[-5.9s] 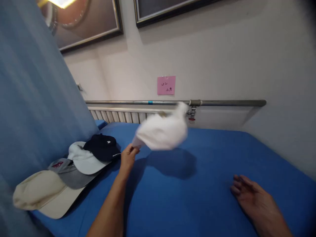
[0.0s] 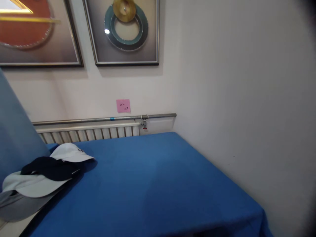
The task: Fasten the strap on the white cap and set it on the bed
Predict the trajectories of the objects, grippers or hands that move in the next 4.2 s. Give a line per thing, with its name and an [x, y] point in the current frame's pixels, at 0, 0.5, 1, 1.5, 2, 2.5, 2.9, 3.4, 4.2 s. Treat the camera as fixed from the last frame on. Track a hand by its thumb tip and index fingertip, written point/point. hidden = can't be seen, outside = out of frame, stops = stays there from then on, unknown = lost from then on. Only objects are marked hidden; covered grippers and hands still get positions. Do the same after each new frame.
white cap with black logo: [71, 153] [71, 153] [71, 153] [71, 153] [71, 153] [71, 153] [71, 153] [93, 141] [133, 174]

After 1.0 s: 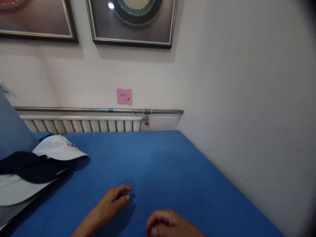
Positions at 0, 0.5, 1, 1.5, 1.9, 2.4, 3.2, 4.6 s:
white cap with black logo: [59, 148] [59, 148] [59, 148] [59, 148] [59, 148] [85, 136] [130, 179] [139, 169]
left hand: [130, 194]/[133, 190] [111, 140]/[117, 152] unknown
right hand: [153, 228]/[148, 232] [162, 137]/[153, 145] [154, 140]/[149, 152] [152, 142]/[148, 153] [149, 144]/[147, 153] [147, 145]/[146, 153] [138, 162]/[137, 159] [153, 163]/[153, 161]

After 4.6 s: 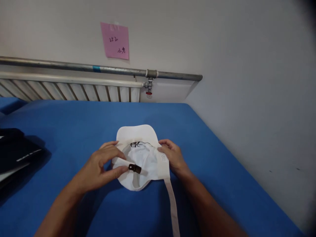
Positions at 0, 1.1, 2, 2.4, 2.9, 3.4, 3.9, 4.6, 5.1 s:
white cap with black logo: [139, 158] [139, 160] [138, 163] [132, 169] [132, 159] [136, 156] stops
left hand: [126, 167]/[128, 163] [121, 168]/[124, 167] [128, 161]/[128, 160] [124, 163]/[126, 160] [124, 158]/[126, 157] [125, 158]/[127, 156] [127, 158]/[127, 157] [128, 156]/[128, 158] [128, 156]/[129, 157]
right hand: [158, 148]/[158, 144] [157, 149]/[157, 146] [185, 206]/[169, 202] [164, 202]/[154, 205] [140, 154]/[144, 156] [141, 156]/[143, 159] [141, 157]/[142, 160] [140, 157]/[141, 158] [138, 157]/[139, 158]

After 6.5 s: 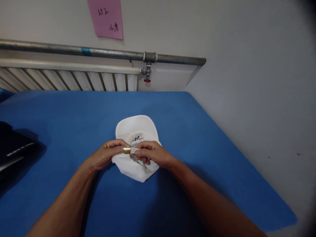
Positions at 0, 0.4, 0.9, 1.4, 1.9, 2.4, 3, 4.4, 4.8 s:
left hand: [127, 147]/[127, 149] [127, 148]/[127, 149] [129, 148]/[127, 151] [130, 149]/[128, 153] [130, 154]/[127, 156] [130, 156]/[127, 158] [131, 156]/[128, 159] [132, 164]/[132, 161] [132, 162]/[130, 164]
right hand: [134, 152]/[136, 155] [134, 153]/[136, 156] [134, 154]/[135, 156] [135, 154]/[134, 156] [135, 158]/[136, 151] [138, 160]/[136, 151] [141, 159]/[138, 152] [134, 163]/[130, 157] [132, 167]/[134, 164]

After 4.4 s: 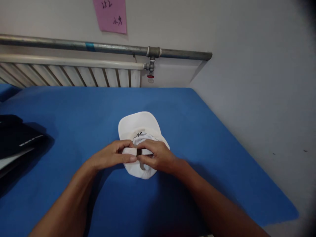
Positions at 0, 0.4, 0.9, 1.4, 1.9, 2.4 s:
left hand: [136, 156]/[136, 154] [136, 154]/[134, 157] [139, 154]/[133, 161] [139, 153]/[130, 161] [137, 156]/[133, 161] [139, 158]/[134, 163]
right hand: [138, 156]/[134, 151] [136, 159]/[137, 156] [137, 158]/[142, 160] [137, 158]/[142, 159] [137, 158]/[142, 159] [137, 159]/[142, 162]

